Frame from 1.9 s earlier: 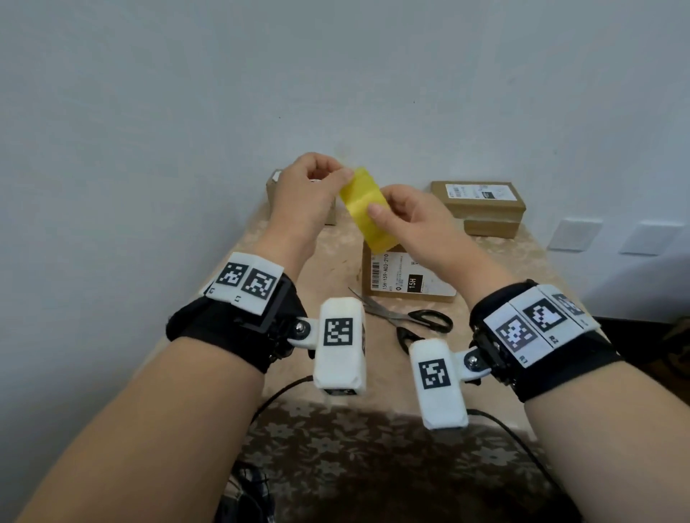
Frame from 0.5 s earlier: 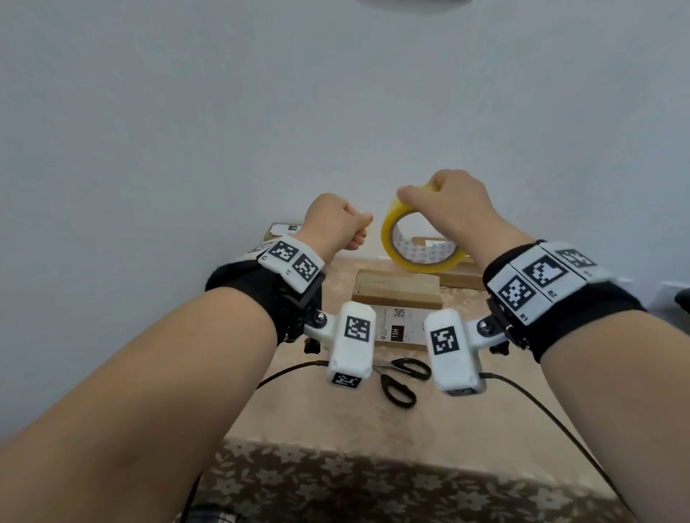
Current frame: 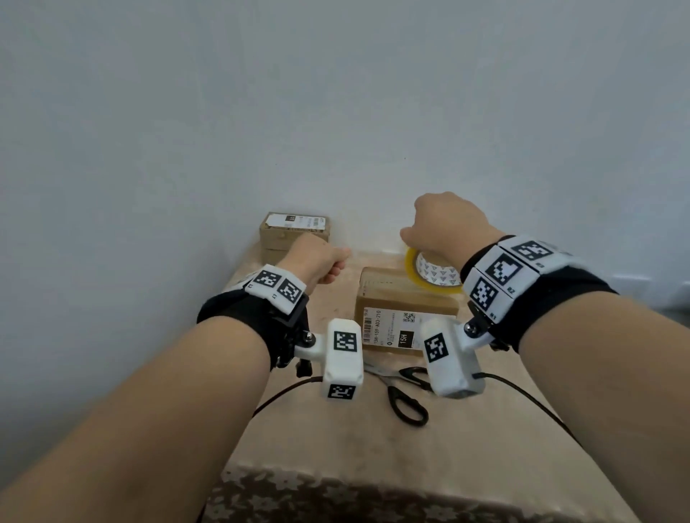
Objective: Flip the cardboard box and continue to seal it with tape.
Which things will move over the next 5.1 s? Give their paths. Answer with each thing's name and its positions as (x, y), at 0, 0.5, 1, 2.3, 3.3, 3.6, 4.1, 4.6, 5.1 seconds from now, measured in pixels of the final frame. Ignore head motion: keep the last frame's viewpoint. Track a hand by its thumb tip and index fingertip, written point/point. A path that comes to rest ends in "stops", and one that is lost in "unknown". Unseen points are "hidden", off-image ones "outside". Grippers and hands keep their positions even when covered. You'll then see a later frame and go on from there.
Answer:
yellow tape roll: (434, 265) (424, 277) (427, 273) (471, 275) (502, 305) (499, 317) (491, 327) (489, 327) (453, 230)
cardboard box with 15H label: (403, 311) (403, 311) (403, 311) (403, 311) (403, 311) (403, 311) (403, 311) (410, 315) (411, 296)
left hand: (350, 251)/(345, 260) (350, 279)/(347, 288) (367, 284)/(357, 298) (394, 285)/(377, 263) (418, 335)/(400, 267) (416, 336)/(399, 266) (468, 340)/(454, 276) (460, 338)/(436, 281) (438, 285)/(393, 243)
right hand: (415, 225)/(426, 230) (397, 241)/(415, 246) (397, 225)/(403, 219) (439, 236)/(449, 237) (467, 276)/(495, 279) (459, 290)/(477, 288) (458, 293)/(481, 305) (458, 290)/(480, 301) (436, 189)/(455, 195)

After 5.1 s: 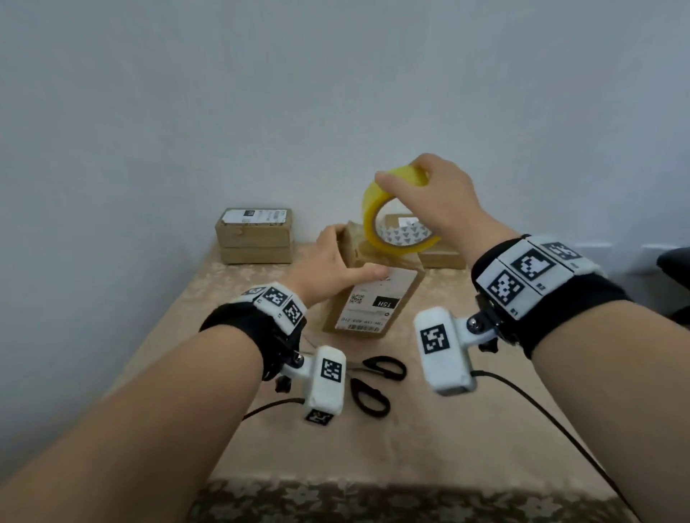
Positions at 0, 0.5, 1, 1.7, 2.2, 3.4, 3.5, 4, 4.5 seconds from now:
yellow tape roll: (401, 212) (380, 213) (421, 232) (425, 278) (427, 281) (347, 242) (348, 242) (396, 252) (391, 247)
cardboard box with 15H label: (373, 283) (349, 287) (357, 285) (351, 286) (355, 292) (364, 300) stops
left hand: (389, 271)/(348, 231) (347, 271)/(330, 238) (354, 269)/(338, 229) (345, 270)/(335, 234) (399, 275)/(384, 237) (352, 292)/(345, 254) (352, 293)/(344, 257) (348, 292)/(330, 252) (362, 299)/(340, 253)
right hand: (377, 171)/(401, 175) (344, 190)/(377, 187) (385, 200)/(414, 205) (387, 242)/(411, 254) (390, 241)/(419, 251) (318, 209)/(343, 212) (322, 211)/(348, 219) (359, 229)/(380, 213) (367, 214)/(393, 225)

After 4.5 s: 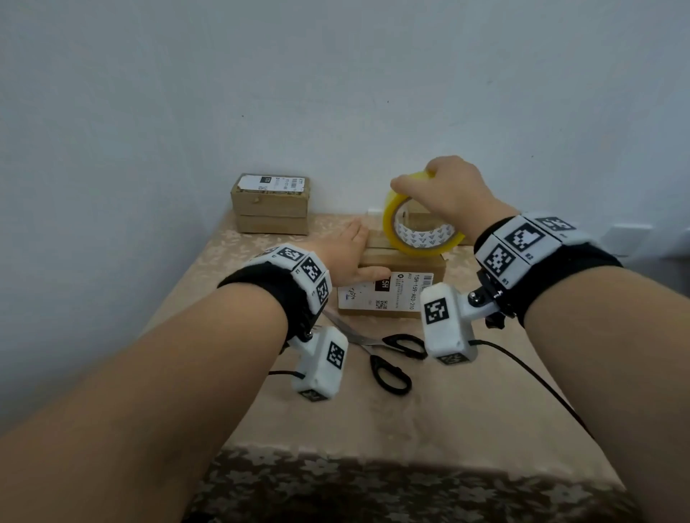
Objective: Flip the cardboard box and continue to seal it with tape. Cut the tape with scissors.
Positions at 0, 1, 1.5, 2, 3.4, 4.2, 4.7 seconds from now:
yellow tape roll: (420, 218) (479, 281) (475, 285) (473, 288) (342, 291) (339, 295) (328, 310)
cardboard box with 15H label: (390, 276) (389, 276) (393, 278) (398, 277) (420, 320) stops
black-handled scissors: (375, 349) (375, 349) (375, 349) (375, 349) (377, 340) (373, 222) (376, 234)
left hand: (385, 273)/(362, 224) (376, 275)/(364, 226) (439, 284)/(422, 233) (443, 296)/(424, 229) (361, 274)/(366, 247) (356, 288)/(366, 270) (366, 288)/(362, 282)
right hand: (396, 181)/(425, 194) (433, 239)/(468, 254) (431, 241)/(465, 256) (434, 240)/(465, 263) (390, 356)/(378, 318) (391, 245)/(394, 213) (388, 252)/(394, 234)

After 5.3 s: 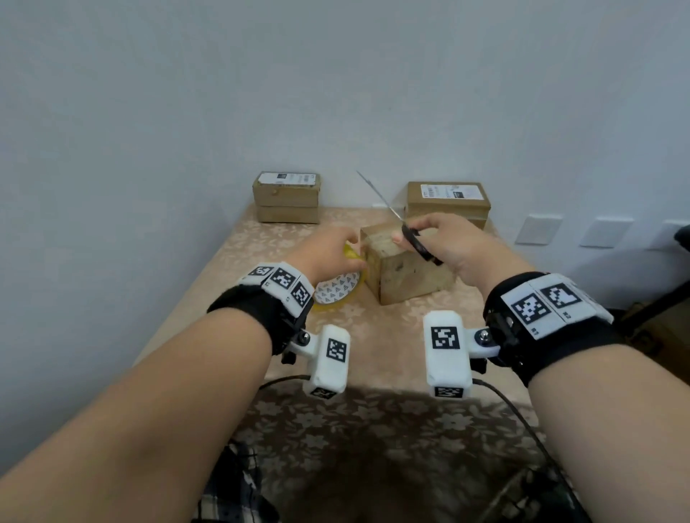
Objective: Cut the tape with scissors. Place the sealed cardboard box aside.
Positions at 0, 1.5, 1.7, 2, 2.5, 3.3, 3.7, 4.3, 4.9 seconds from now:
yellow tape roll: (337, 279) (348, 278) (345, 276) (348, 272) (347, 272) (311, 285) (317, 266) (318, 276) (313, 279)
black-handled scissors: (403, 223) (403, 280) (404, 278) (411, 276) (412, 273) (371, 305) (371, 299) stops
left hand: (368, 262)/(357, 239) (360, 247)/(350, 255) (355, 249)/(348, 247) (357, 247)/(346, 240) (360, 245)/(352, 238) (326, 242)/(329, 248) (326, 247)/(327, 250) (330, 264)/(331, 252) (325, 270)/(327, 261)
right hand: (388, 235)/(399, 234) (383, 262)/(398, 292) (384, 261)/(402, 290) (386, 254)/(408, 281) (384, 255)/(405, 280) (373, 308)/(394, 308) (359, 261)/(359, 262) (341, 249)/(347, 256) (343, 260)/(350, 266)

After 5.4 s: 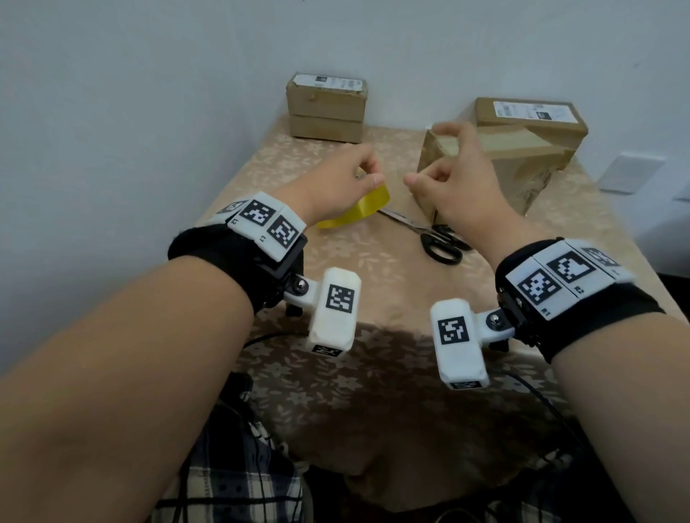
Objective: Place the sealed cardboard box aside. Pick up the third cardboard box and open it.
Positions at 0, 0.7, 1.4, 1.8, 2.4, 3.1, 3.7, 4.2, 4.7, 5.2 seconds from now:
yellow tape roll: (356, 205) (358, 206) (345, 188) (315, 203) (324, 196) stops
cardboard box with 15H label: (494, 173) (494, 173) (494, 173) (494, 173) (492, 169) (482, 139) (440, 92) (437, 108) (442, 105) (442, 105)
left hand: (382, 172)/(378, 175) (381, 179)/(380, 179) (353, 177)/(343, 154) (366, 194)/(352, 178) (429, 183)/(433, 163) (429, 123)/(409, 120) (426, 49)/(387, 84) (408, 102)/(406, 109) (321, 82)/(308, 75) (294, 74)/(287, 98)
right hand: (405, 174)/(425, 142) (386, 178)/(389, 170) (419, 165)/(434, 188) (422, 149)/(449, 123) (491, 171)/(478, 157) (538, 122)/(522, 128) (453, 104)/(479, 77) (466, 107)/(464, 118) (391, 91)/(386, 80) (355, 111)/(369, 103)

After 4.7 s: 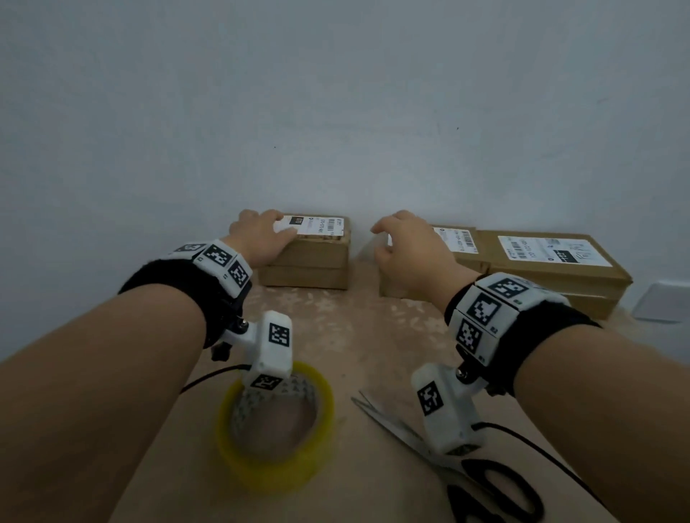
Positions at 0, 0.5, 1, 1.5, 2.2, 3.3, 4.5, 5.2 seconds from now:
black-handled scissors: (447, 466) (447, 466) (447, 466) (456, 470) outside stops
cardboard box with 070 label: (304, 250) (301, 249) (366, 277) (437, 382) (486, 397) (457, 428) (447, 406) (451, 393)
left hand: (294, 230)/(280, 219) (257, 230)/(251, 253) (303, 224)/(294, 251) (401, 344)/(341, 340) (427, 354)/(452, 360) (419, 396)/(391, 341) (455, 423)/(440, 379) (403, 384)/(366, 335)
right hand: (378, 243)/(371, 226) (335, 265)/(353, 249) (409, 315)/(441, 299) (451, 495)/(466, 406) (616, 386)/(561, 387) (489, 402)/(529, 389) (463, 393)/(487, 424) (520, 379)/(521, 391)

